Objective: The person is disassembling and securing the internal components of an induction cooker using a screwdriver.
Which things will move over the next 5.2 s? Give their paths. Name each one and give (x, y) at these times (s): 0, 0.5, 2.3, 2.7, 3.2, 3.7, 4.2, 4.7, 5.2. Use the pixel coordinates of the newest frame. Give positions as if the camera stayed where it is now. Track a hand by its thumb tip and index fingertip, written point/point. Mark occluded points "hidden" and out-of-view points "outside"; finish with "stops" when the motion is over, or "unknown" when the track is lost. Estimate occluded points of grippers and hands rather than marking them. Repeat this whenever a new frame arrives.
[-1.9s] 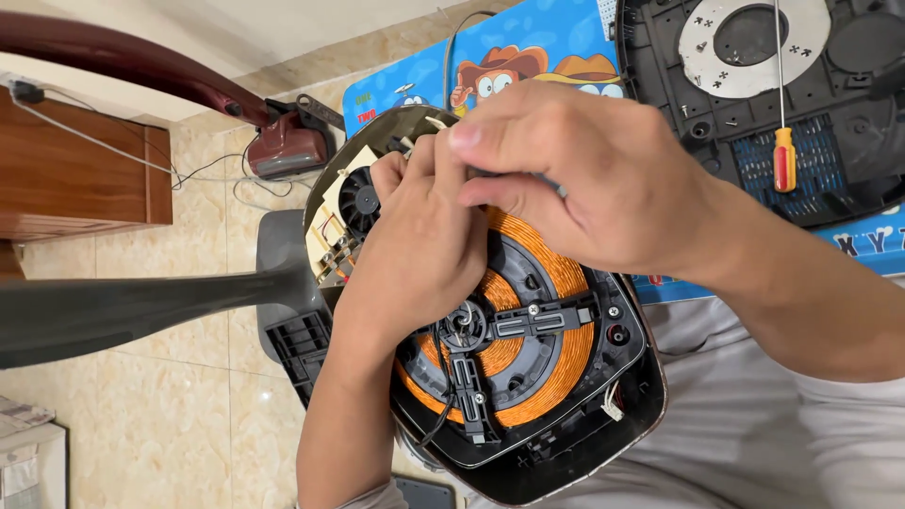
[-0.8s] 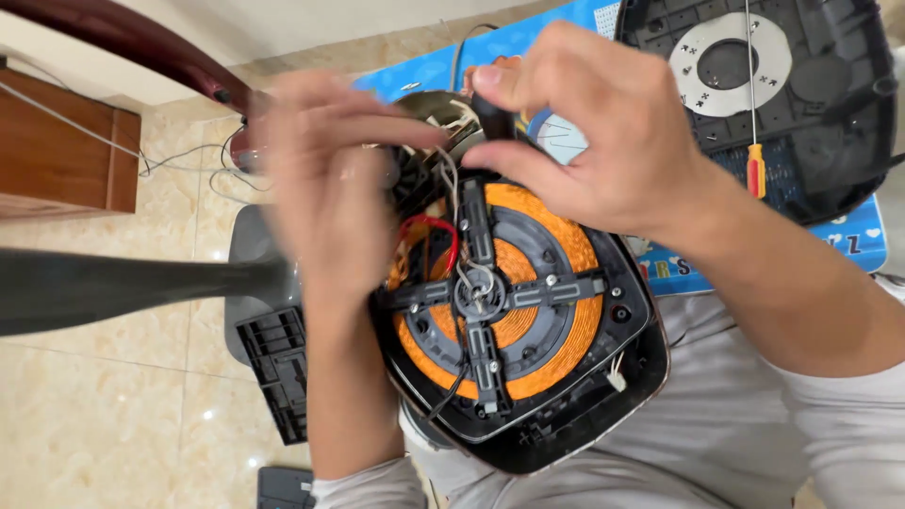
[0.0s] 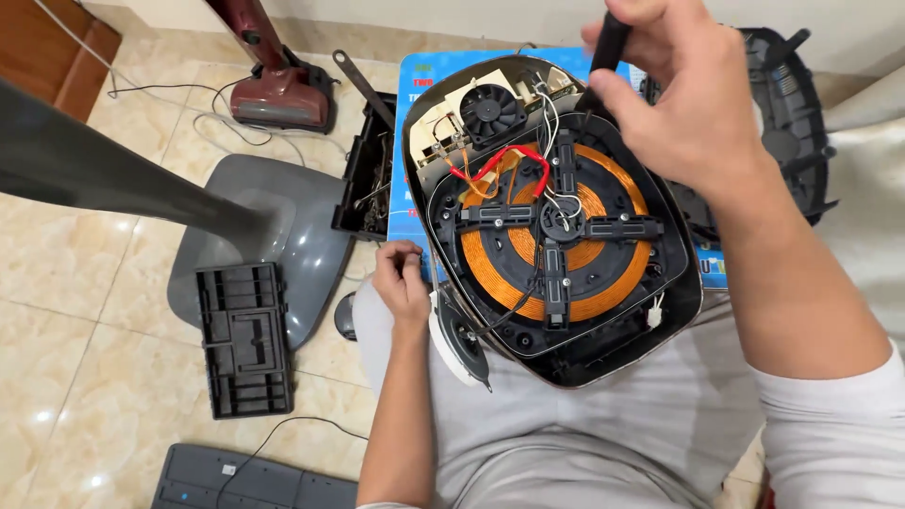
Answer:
black-handled screwdriver: (605, 54) (631, 64) (694, 123) (720, 104) (716, 402) (705, 439) (791, 401) (758, 407) (767, 407)
left hand: (410, 260)/(411, 250) (403, 256)/(404, 249) (555, 438)/(498, 441) (406, 369)/(391, 386) (584, 388)/(595, 367) (601, 452)/(601, 424) (574, 376)/(598, 360) (557, 375)/(587, 363) (565, 401)/(593, 389)
right hand: (601, 80)/(619, 11) (623, 89)/(656, 23) (688, 153)/(688, 146) (706, 127)/(721, 115) (623, 397)/(623, 376) (637, 449)/(647, 416) outside/(776, 407) (750, 425)/(763, 403) (888, 493)/(778, 432)

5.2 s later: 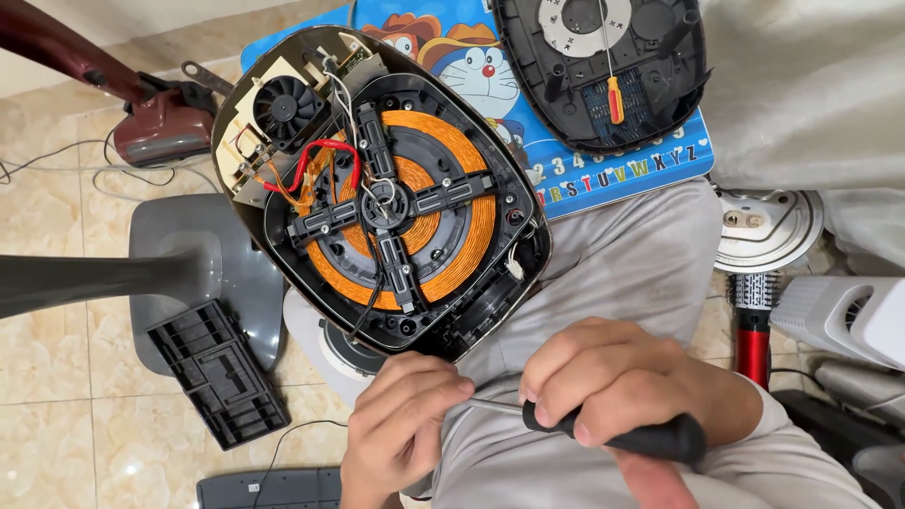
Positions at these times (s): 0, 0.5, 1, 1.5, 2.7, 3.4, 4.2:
black-handled screwdriver: (568, 420) (585, 402) (581, 400) (571, 410) (459, 347) (402, 338) (386, 312)
left hand: (450, 405)/(467, 390) (445, 416)/(475, 387) (446, 413)/(472, 387) (443, 408)/(461, 384) (389, 353)/(381, 345) (366, 361)/(345, 319) (294, 370)/(273, 378)
right hand: outside/(590, 437) (691, 491)/(609, 414) (669, 478)/(610, 405) (613, 463)/(583, 425) (473, 373)/(483, 364) (415, 353)/(394, 361) (392, 334)/(393, 310)

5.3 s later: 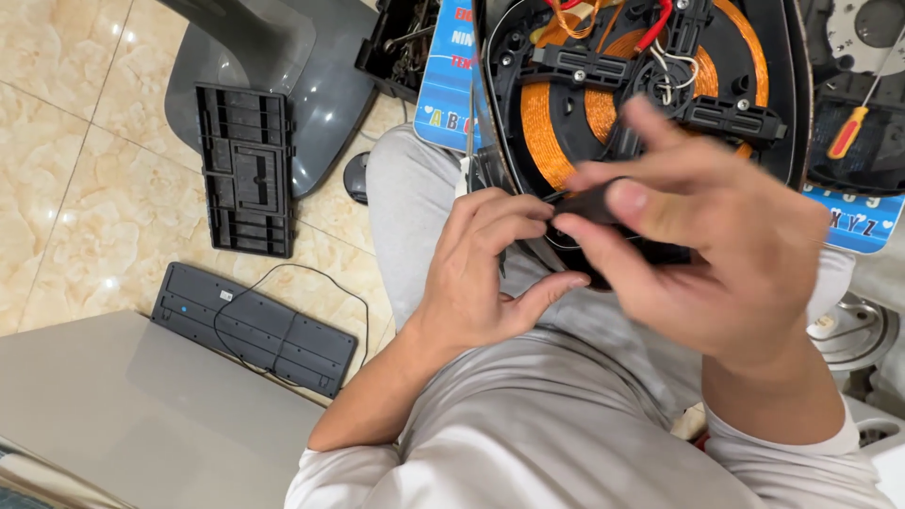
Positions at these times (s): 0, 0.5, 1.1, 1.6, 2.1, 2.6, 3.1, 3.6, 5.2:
black-handled screwdriver: (594, 205) (608, 214) (590, 216) (604, 203) (593, 209) (604, 201) (613, 191) hidden (875, 207)
open induction cooker body with copper coil: (651, 88) (651, 88) (651, 88) (651, 88) (651, 88) (651, 88) (651, 88) (678, 80) (662, 91)
left hand: (584, 279)/(538, 224) (584, 279)/(539, 217) (575, 232)/(553, 191) (574, 228)/(546, 168) (586, 258)/(552, 140) (584, 230)/(538, 159) (560, 220)/(534, 174) (612, 308)/(574, 154) (601, 302)/(554, 165)
right hand: (569, 218)/(608, 196) (577, 221)/(653, 210) (600, 232)/(628, 203) (617, 221)/(619, 167) (574, 222)/(631, 198) (573, 241)/(607, 220) (555, 227)/(618, 204) (583, 233)/(596, 266) outside

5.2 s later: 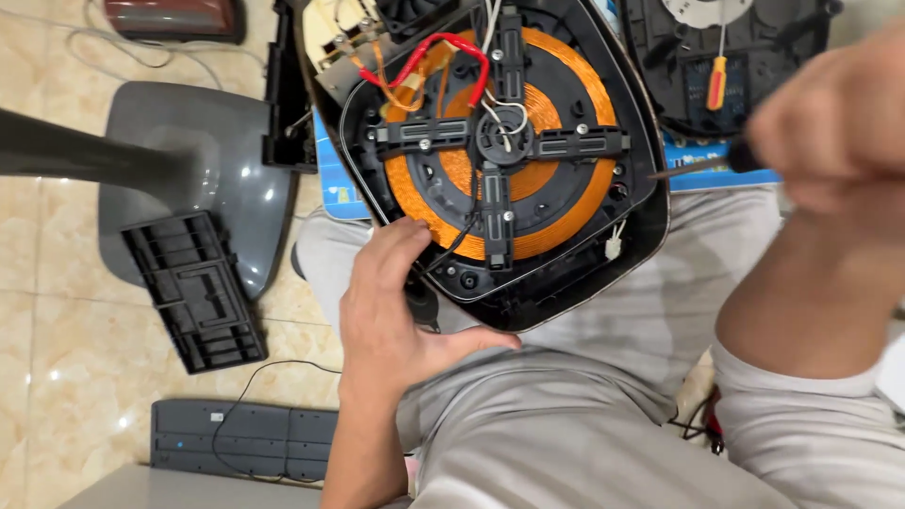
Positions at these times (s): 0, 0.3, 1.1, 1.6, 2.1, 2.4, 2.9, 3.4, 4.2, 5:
black-handled screwdriver: (735, 157) (684, 143) (677, 132) (642, 145) (651, 170) (714, 103) (729, 156) (729, 132) (729, 94) hidden
open induction cooker body with copper coil: (495, 133) (497, 134) (494, 134) (490, 129) (490, 137) (489, 141) (484, 134) (482, 146) (488, 159) (496, 166)
left hand: (523, 337)/(423, 234) (523, 340)/(424, 237) (519, 338)/(421, 232) (525, 326)/(427, 251) (518, 337)/(427, 256) (518, 335)/(426, 253) (513, 337)/(418, 256) (512, 349)/(419, 266) stops
right hand: (828, 190)/outside outside/(832, 134) outside/(833, 69) (719, 82)/(759, 107) (778, 116)/(773, 164) (718, 79)/(741, 126) (763, 114)/(710, 160) (736, 93)/(763, 136) (704, 140)/(738, 149) (743, 185)/(774, 197)

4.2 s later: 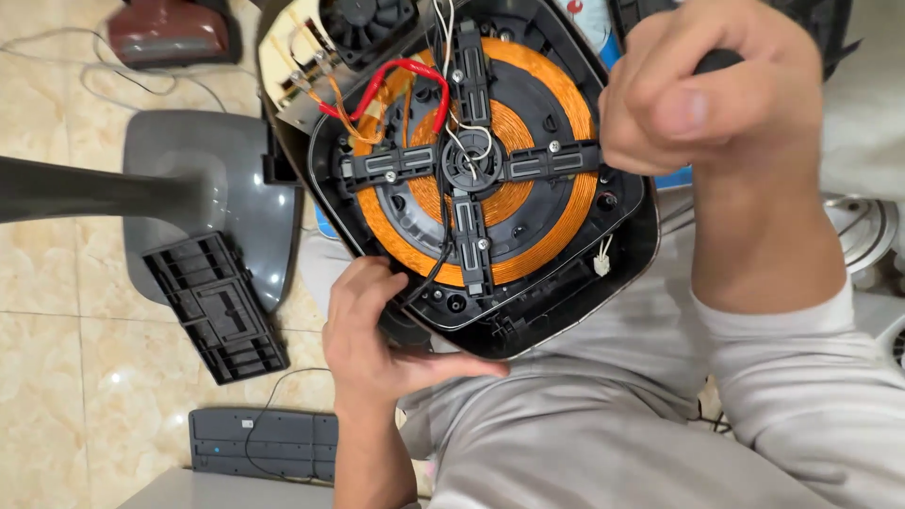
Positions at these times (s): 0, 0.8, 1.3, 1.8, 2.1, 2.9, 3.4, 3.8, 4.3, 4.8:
black-handled screwdriver: (714, 64) hidden hidden hidden hidden (637, 140) hidden hidden hidden (590, 18)
open induction cooker body with copper coil: (465, 156) (471, 168) (459, 156) (446, 148) (444, 143) (431, 164) (448, 156) (440, 165) (441, 154) (454, 190)
left hand: (504, 363)/(398, 284) (506, 365)/(403, 284) (505, 356)/(396, 281) (494, 357)/(385, 282) (496, 353)/(384, 280) (488, 359)/(374, 294) (499, 358)/(388, 285) (499, 361)/(380, 293) (496, 358)/(390, 289) (419, 388)/(349, 305)
right hand: (685, 125)/(733, 129) (739, 175)/(785, 181) (644, 177)/(659, 217) (685, 148)/(741, 134) (650, 70)/(662, 160) (617, 99)/(629, 171) (656, 61)/(721, 156) (676, 55)/(684, 161) (648, 64)/(647, 152) outside

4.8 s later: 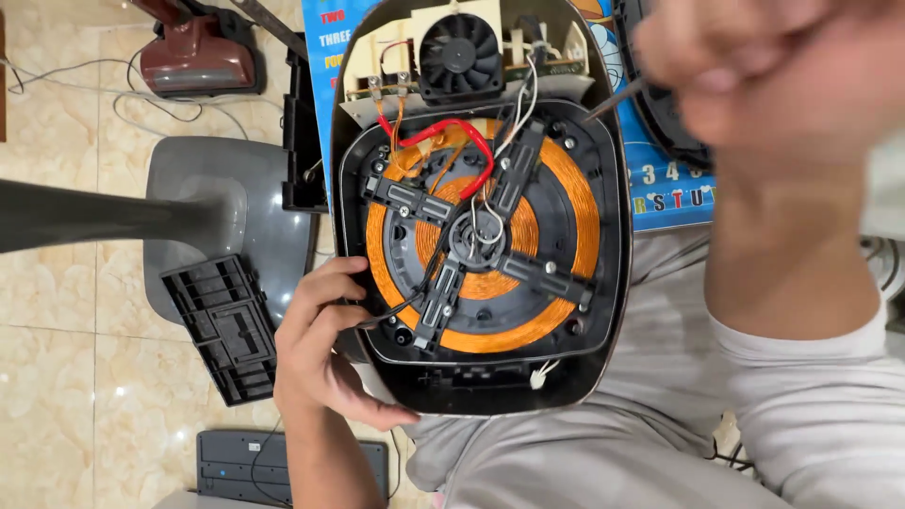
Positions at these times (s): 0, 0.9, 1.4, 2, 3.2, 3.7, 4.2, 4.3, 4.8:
black-handled screwdriver: (633, 88) (594, 88) (591, 83) (589, 89) (629, 35) outside (613, 52) (604, 63) hidden
open induction cooker body with copper coil: (481, 219) (473, 215) (472, 210) (471, 210) (471, 199) (468, 202) (469, 199) (468, 199) (477, 203)
right hand: (773, 44)/(785, 53) outside/(675, 2) outside outside/(642, 3) outside/(598, 12) (662, 54)/(671, 80) unknown

